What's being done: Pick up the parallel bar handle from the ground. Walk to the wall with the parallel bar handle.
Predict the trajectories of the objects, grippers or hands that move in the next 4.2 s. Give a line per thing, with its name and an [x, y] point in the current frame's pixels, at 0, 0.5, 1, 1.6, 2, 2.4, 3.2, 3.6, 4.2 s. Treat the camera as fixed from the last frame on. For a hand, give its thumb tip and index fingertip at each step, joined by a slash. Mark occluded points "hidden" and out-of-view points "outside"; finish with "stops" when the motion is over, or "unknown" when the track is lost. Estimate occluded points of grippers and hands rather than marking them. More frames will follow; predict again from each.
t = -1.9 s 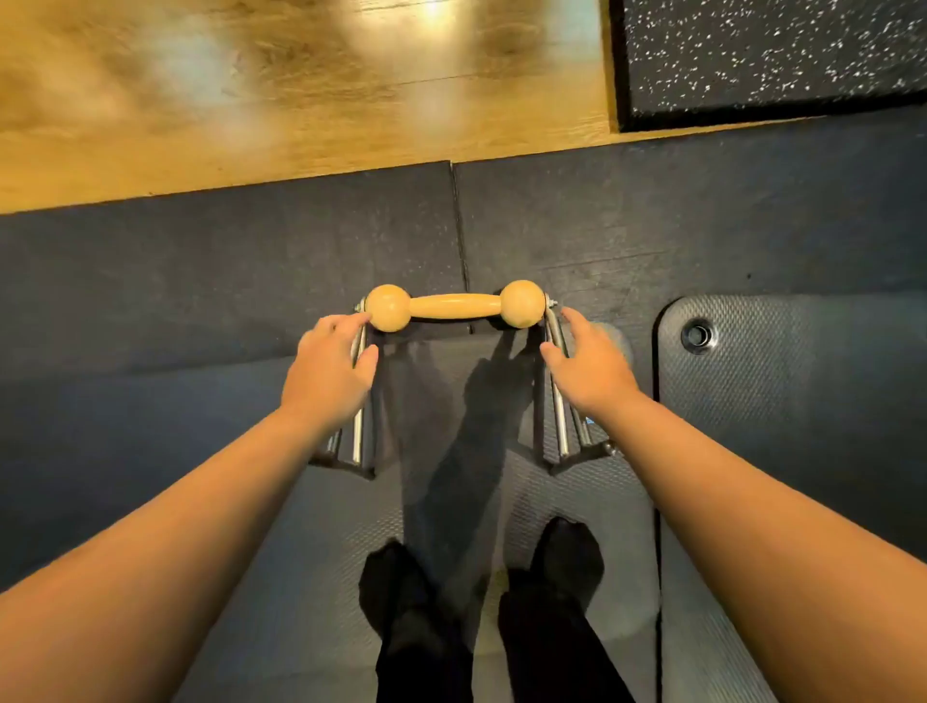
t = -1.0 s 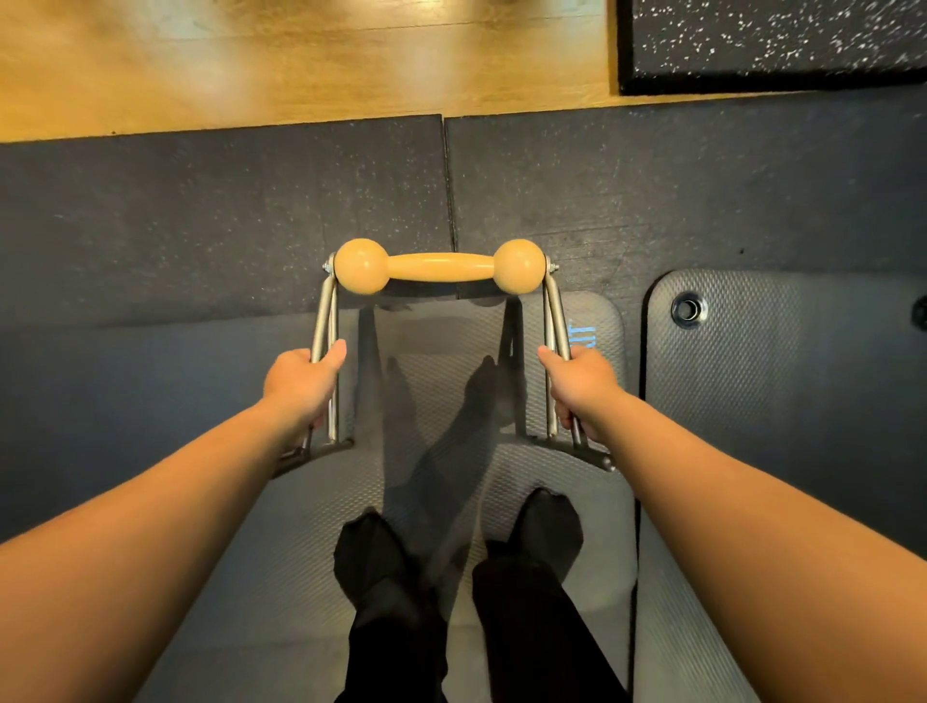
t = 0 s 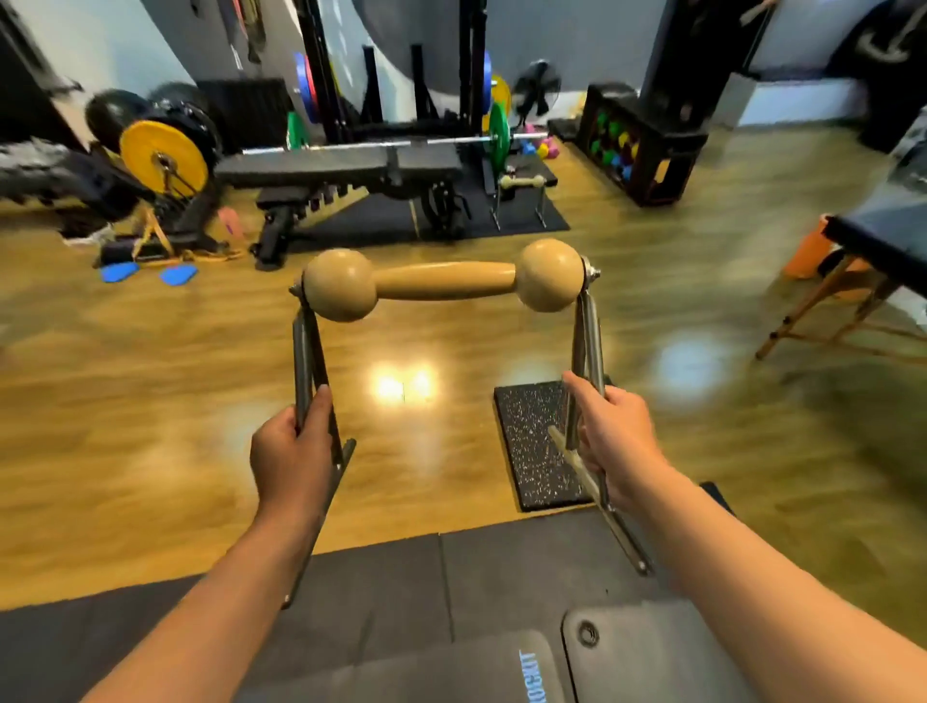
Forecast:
wooden parallel bar handle with metal legs: [446, 281] hidden hidden hidden hidden outside outside outside outside
right hand: [568, 370]/[588, 399] outside unknown

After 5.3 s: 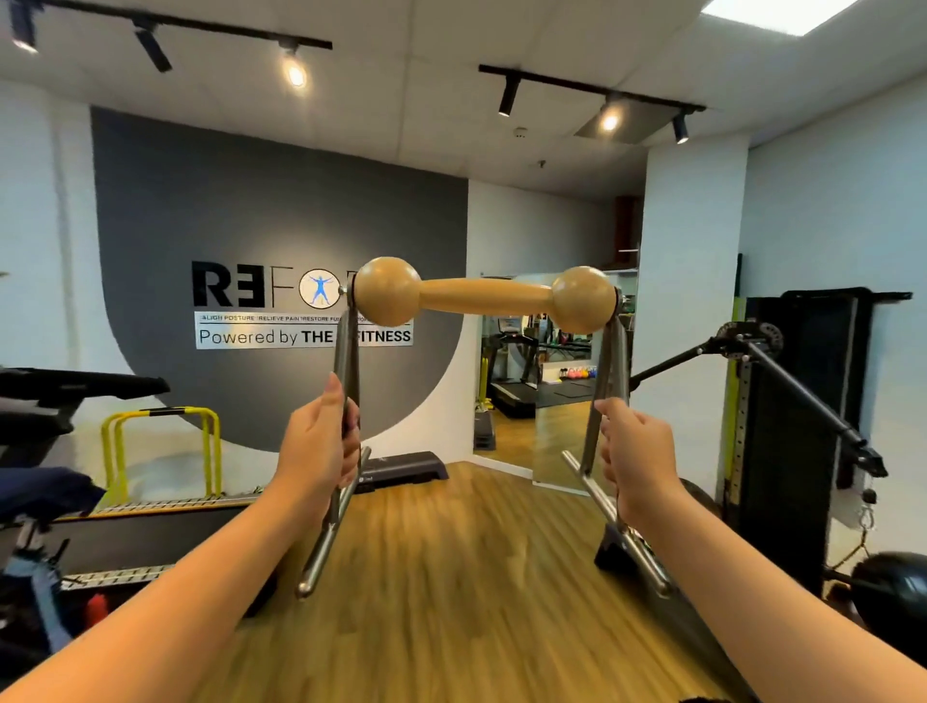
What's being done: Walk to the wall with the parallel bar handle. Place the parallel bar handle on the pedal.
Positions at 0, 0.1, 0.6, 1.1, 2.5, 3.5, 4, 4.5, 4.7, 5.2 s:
wooden parallel bar handle with metal legs: [485, 297] [479, 303] [464, 309] [426, 313] [406, 320] [394, 329] [382, 337] [378, 356] [375, 364] [368, 393]
left hand: [336, 376]/[356, 427] [351, 375]/[366, 420] [399, 350]/[405, 377] [375, 338]/[380, 357] [376, 334]/[380, 344] [373, 341]/[376, 349] [360, 345]/[363, 354] [358, 368]/[360, 371] [357, 378]/[358, 379] [349, 410]/[353, 407]
right hand: [601, 407]/[609, 429] [579, 400]/[585, 418] [525, 362]/[528, 374] [469, 352]/[464, 360] [430, 342]/[428, 347] [414, 347]/[414, 351] [399, 353]/[398, 356] [394, 371]/[392, 373] [390, 379]/[391, 382] [383, 406]/[385, 410]

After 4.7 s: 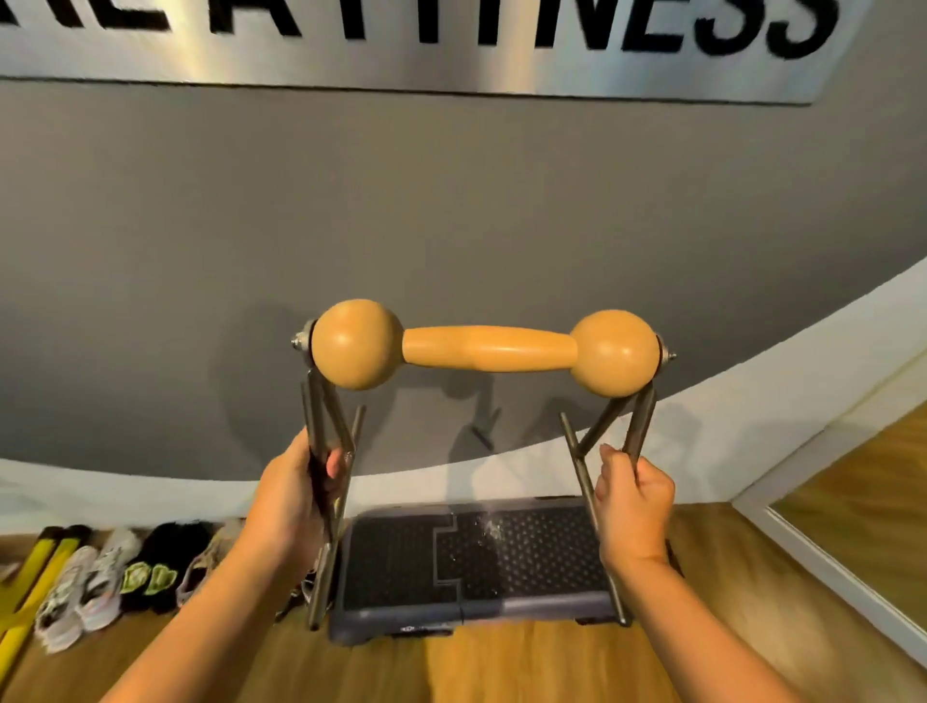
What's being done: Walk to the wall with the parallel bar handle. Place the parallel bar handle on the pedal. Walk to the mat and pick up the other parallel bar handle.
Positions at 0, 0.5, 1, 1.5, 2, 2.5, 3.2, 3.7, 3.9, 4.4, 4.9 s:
wooden parallel bar handle with metal legs: [488, 349] [439, 423] [430, 482] [434, 509] [435, 513] stops
left hand: [326, 438]/[327, 469] [349, 475]/[357, 483] [356, 511]/[361, 522] [368, 529]/[375, 540] [372, 535]/[380, 540] [377, 540]/[385, 549] [377, 542]/[394, 547] [369, 572]/[377, 570] [385, 564]/[397, 566] [378, 459]/[388, 468] [94, 228]/[126, 237]
right hand: [606, 446]/[604, 486] [518, 472]/[523, 497] [495, 513]/[495, 530] [492, 531]/[490, 541] [491, 535]/[492, 548] [491, 540]/[488, 551] [491, 542]/[490, 551] [479, 584]/[485, 572] [465, 573]/[468, 558] [434, 473]/[430, 460] [233, 269]/[216, 250]

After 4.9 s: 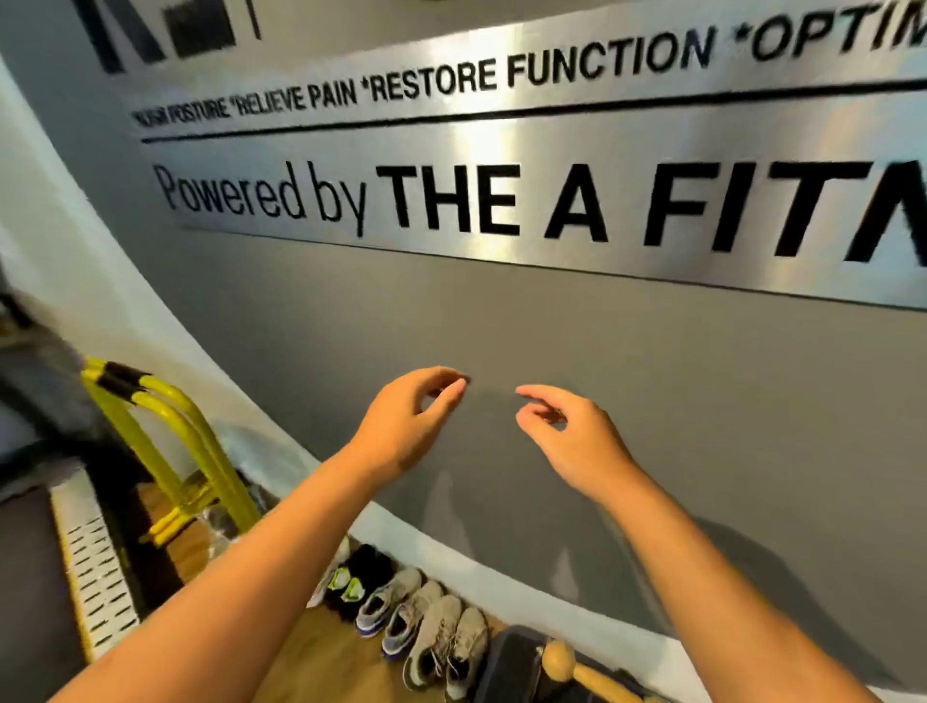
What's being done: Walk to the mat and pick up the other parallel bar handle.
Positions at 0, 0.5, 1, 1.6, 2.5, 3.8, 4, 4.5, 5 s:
left hand: [461, 380]/[470, 383] outside outside unknown
right hand: [524, 416]/[515, 398] [99, 207]/[89, 175] outside unknown

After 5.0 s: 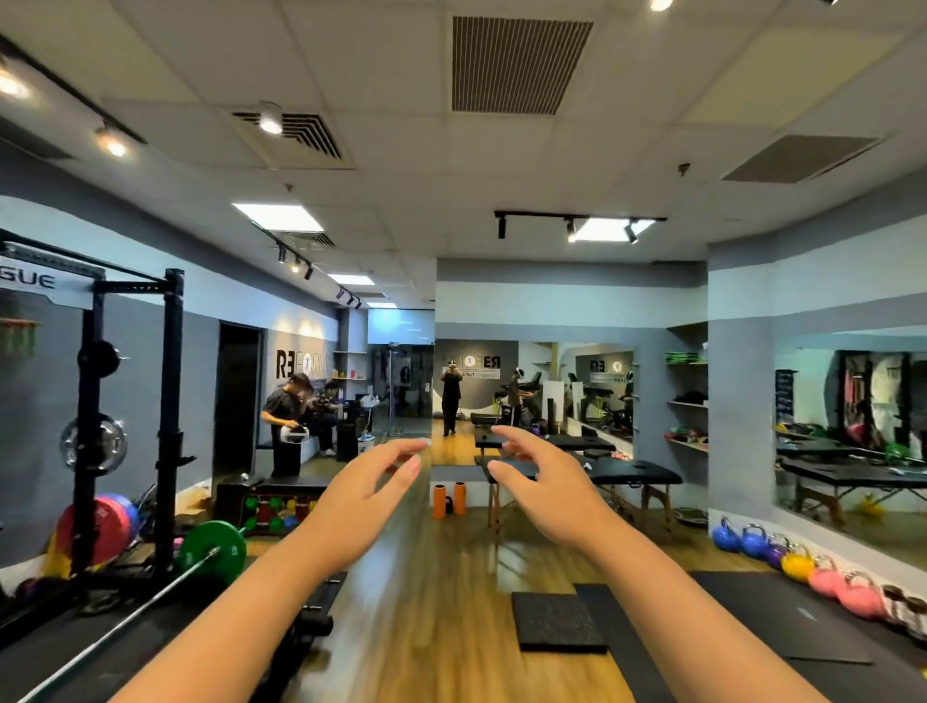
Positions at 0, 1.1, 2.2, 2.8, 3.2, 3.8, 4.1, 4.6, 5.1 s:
left hand: [417, 457]/[430, 438] [468, 399]/[470, 395] [443, 398]/[444, 396] [422, 395]/[421, 394] [402, 396]/[401, 395] [373, 397]/[370, 396] [360, 401]/[356, 401] [335, 409]/[330, 409] [315, 431]/[307, 426]
right hand: [492, 457]/[489, 421] [494, 403]/[493, 391] [457, 398]/[457, 390] [429, 399]/[427, 393] [409, 398]/[407, 392] [381, 398]/[377, 393] [369, 405]/[364, 400] [342, 414]/[336, 409] [317, 434]/[310, 426]

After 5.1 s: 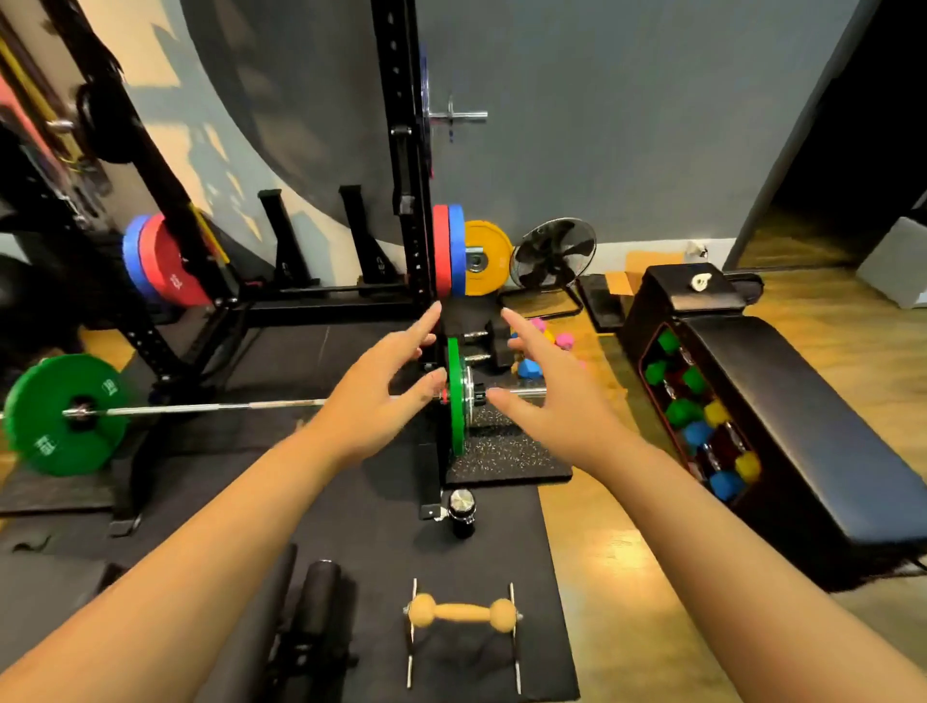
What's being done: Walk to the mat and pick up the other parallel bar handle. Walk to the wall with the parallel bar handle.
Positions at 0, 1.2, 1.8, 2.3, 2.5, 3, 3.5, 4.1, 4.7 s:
wooden parallel bar handle with metal legs: [462, 613] [462, 613] [462, 613] [462, 613] [463, 611] [461, 602] [467, 560] [457, 437] [378, 79]
left hand: [444, 375]/[440, 309] [439, 599]/[422, 547] [415, 654]/[387, 608] [431, 647]/[416, 629] [416, 630]/[420, 638] [410, 633]/[419, 644] [405, 612]/[407, 639] [373, 496]/[371, 526] [196, 277]/[224, 316]
right hand: [488, 393]/[505, 311] [477, 605]/[492, 548] [497, 649]/[530, 602] [493, 652]/[510, 628] [498, 656]/[505, 644] [513, 644]/[508, 640] [522, 642]/[515, 625] [540, 530]/[534, 521] [572, 328]/[559, 316]

